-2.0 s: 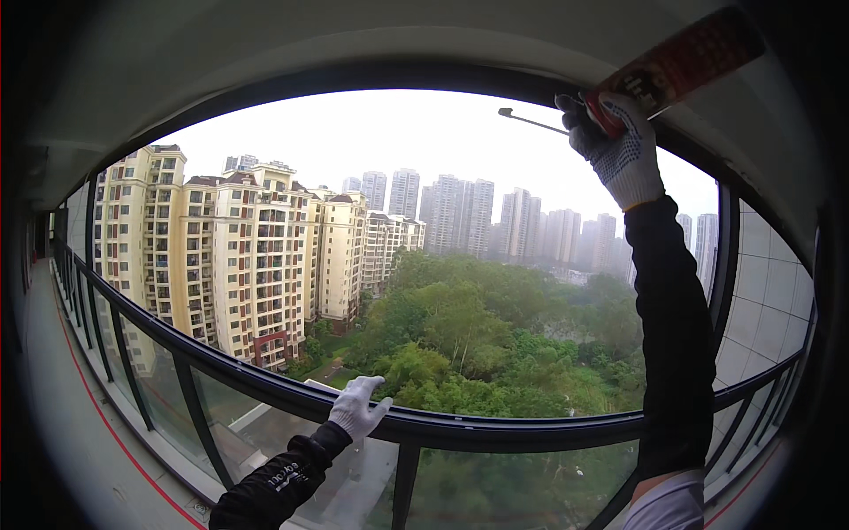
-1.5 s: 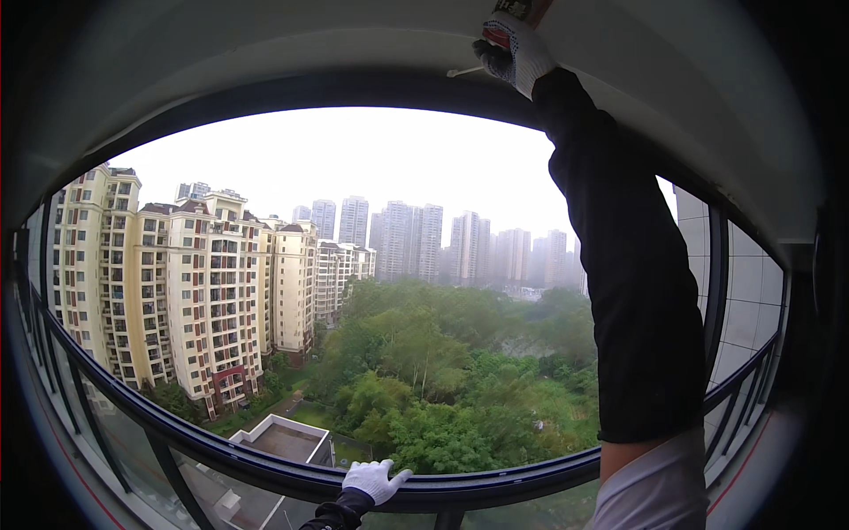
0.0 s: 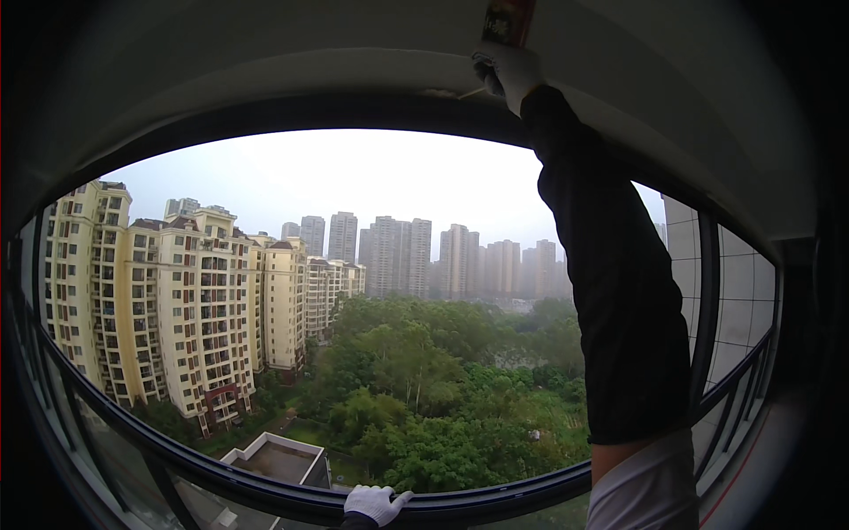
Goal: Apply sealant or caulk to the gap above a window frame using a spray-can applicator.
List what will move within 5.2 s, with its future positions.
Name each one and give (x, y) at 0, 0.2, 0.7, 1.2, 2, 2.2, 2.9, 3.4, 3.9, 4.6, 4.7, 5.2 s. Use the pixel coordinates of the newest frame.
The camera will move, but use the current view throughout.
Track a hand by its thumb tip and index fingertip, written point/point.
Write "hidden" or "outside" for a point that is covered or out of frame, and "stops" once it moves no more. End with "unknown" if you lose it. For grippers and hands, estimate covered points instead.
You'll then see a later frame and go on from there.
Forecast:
red spray foam can with nozzle: (508, 20) (509, 18) (517, 22) (517, 27) (524, 30) (541, 35) (559, 29) hidden hidden hidden hidden (593, 11)
left hand: (410, 494)/(389, 501) (406, 494)/(385, 501) (396, 495)/(378, 501) (380, 494)/(363, 501) (358, 493)/(346, 499) (354, 492)/(342, 497) (500, 247)/(505, 205) (524, 93)/(521, 69) (537, 89)/(538, 58) (546, 93)/(538, 61) stops
right hand: (477, 44)/(474, 54) (474, 39)/(472, 50) (483, 42)/(480, 52) (486, 45)/(484, 55) (491, 44)/(487, 53) (502, 45)/(497, 54) (520, 23)/(520, 36) outside/(502, 4) outside outside outside/(545, 3) (566, 14)/(575, 26)

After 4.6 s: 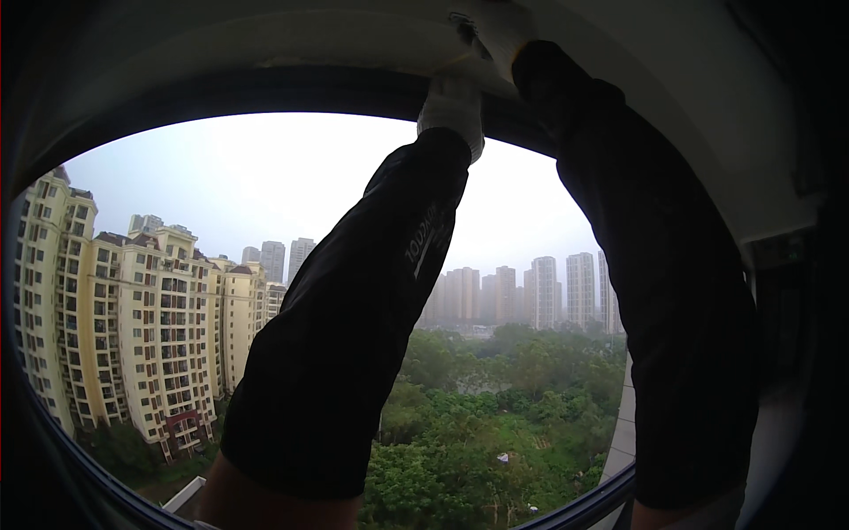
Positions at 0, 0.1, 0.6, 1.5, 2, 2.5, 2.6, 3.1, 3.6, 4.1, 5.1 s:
red spray foam can with nozzle: hidden hidden (528, 27) (579, 56) (610, 68) (640, 84) (644, 86) (654, 99) (665, 108) (667, 117) (686, 138)
left hand: (476, 120)/(470, 86) (476, 121)/(470, 87) (477, 125)/(472, 90) (487, 134)/(494, 95) (494, 145)/(500, 99) (496, 152)/(504, 102) (495, 153)/(502, 103) (481, 152)/(488, 105) (463, 152)/(470, 105) (449, 144)/(459, 101) (525, 213)/(558, 172)
right hand: (453, 4)/(464, 16) (461, 7)/(471, 20) (498, 33)/(507, 45) (556, 63)/(555, 72) (586, 76)/(585, 86) (616, 91)/(610, 98) (620, 93)/(614, 101) (629, 108)/(625, 113) (642, 118)/(635, 126) (644, 127)/(639, 133) (664, 134)/(662, 144)

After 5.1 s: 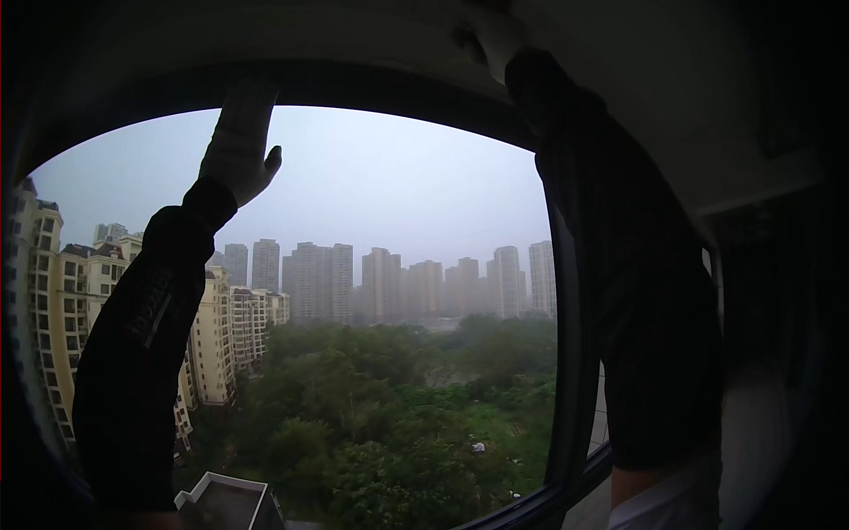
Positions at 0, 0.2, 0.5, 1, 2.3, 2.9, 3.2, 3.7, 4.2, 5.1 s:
red spray foam can with nozzle: (494, 3) hidden hidden hidden outside outside outside outside outside (757, 90)
left hand: (267, 141)/(270, 84) (351, 174)/(372, 119) (423, 126)/(427, 74) (434, 89)/(439, 52) (393, 96)/(412, 56) (389, 99)/(410, 57) (390, 102)/(410, 58) (387, 105)/(409, 58) (383, 106)/(395, 56) (452, 168)/(468, 116)
right hand: (454, 6)/(456, 19) outside/(451, 4) outside outside (489, 2)/(483, 16) (485, 2)/(484, 17) (495, 6)/(495, 22) (499, 11)/(501, 28) (503, 8)/(503, 24) (699, 145)/(691, 148)

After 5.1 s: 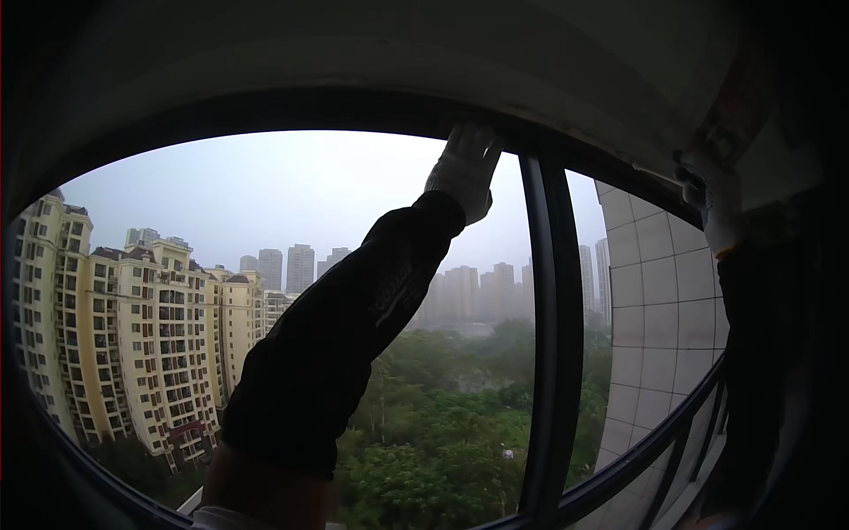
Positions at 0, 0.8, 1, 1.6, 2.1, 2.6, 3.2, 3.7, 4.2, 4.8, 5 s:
red spray foam can with nozzle: (740, 99) hidden hidden hidden hidden hidden hidden hidden hidden hidden (108, 35)
left hand: (482, 185)/(494, 141) outside unknown

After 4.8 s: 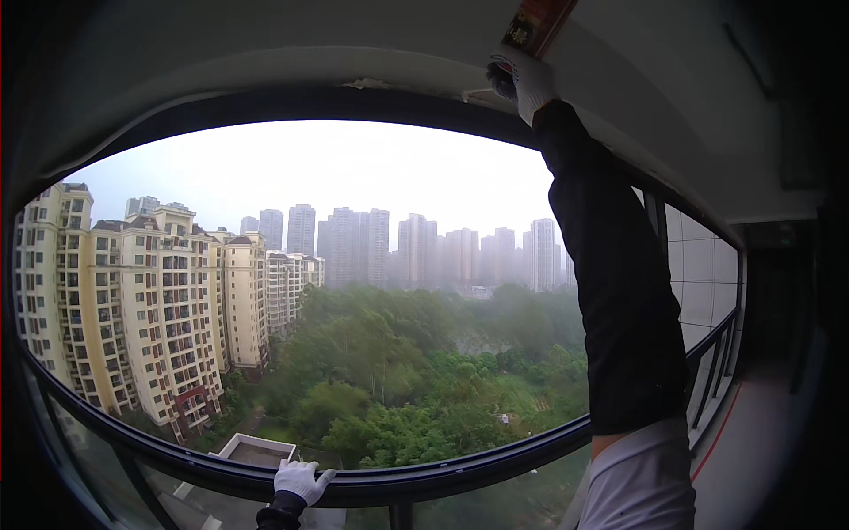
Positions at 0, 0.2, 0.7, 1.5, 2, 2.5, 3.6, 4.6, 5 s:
red spray foam can with nozzle: (539, 20) (522, 25) (516, 25) (508, 18) (470, 11) (480, 12) (511, 19) outside outside
left hand: (331, 474)/(315, 471) (336, 476)/(318, 473) (335, 477)/(319, 480) (342, 479)/(323, 478) (346, 478)/(327, 478) (346, 476)/(327, 475) (336, 480)/(318, 477) (249, 202)/(246, 162) (250, 103)/(245, 69)
right hand: (498, 47)/(494, 54) (481, 53)/(478, 58) (480, 60)/(481, 68) (470, 55)/(473, 63) (437, 48)/(439, 56) (446, 45)/(450, 55) (485, 53)/(489, 59) (415, 4)/(415, 18) (441, 16)/(445, 24)

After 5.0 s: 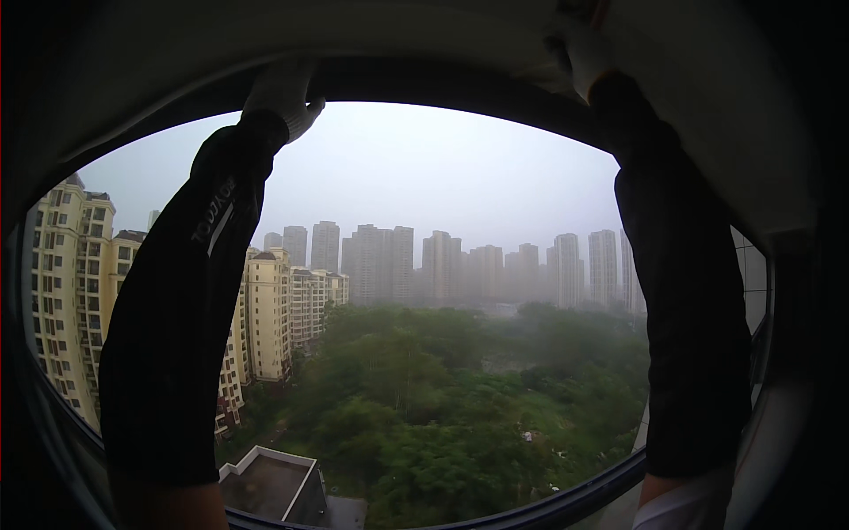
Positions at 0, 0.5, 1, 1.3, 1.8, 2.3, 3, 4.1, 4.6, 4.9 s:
red spray foam can with nozzle: (585, 9) (561, 2) (564, 1) (566, 0) outside outside outside outside (603, 4) (611, 4)
left hand: (316, 97)/(311, 57) (311, 91)/(303, 44) (297, 51)/(299, 38) (294, 47)/(294, 38) (300, 48)/(298, 41) (300, 54)/(296, 46) (302, 61)/(303, 47) (362, 46)/(353, 38) (448, 56)/(426, 37) (460, 60)/(440, 39)
right hand: (546, 21)/(549, 30) (524, 17)/(525, 27) (530, 20)/(532, 34) (530, 23)/(531, 37) (534, 10)/(531, 26) (524, 2)/(520, 16) outside/(503, 7) outside (572, 2)/(579, 12) (582, 10)/(581, 23)

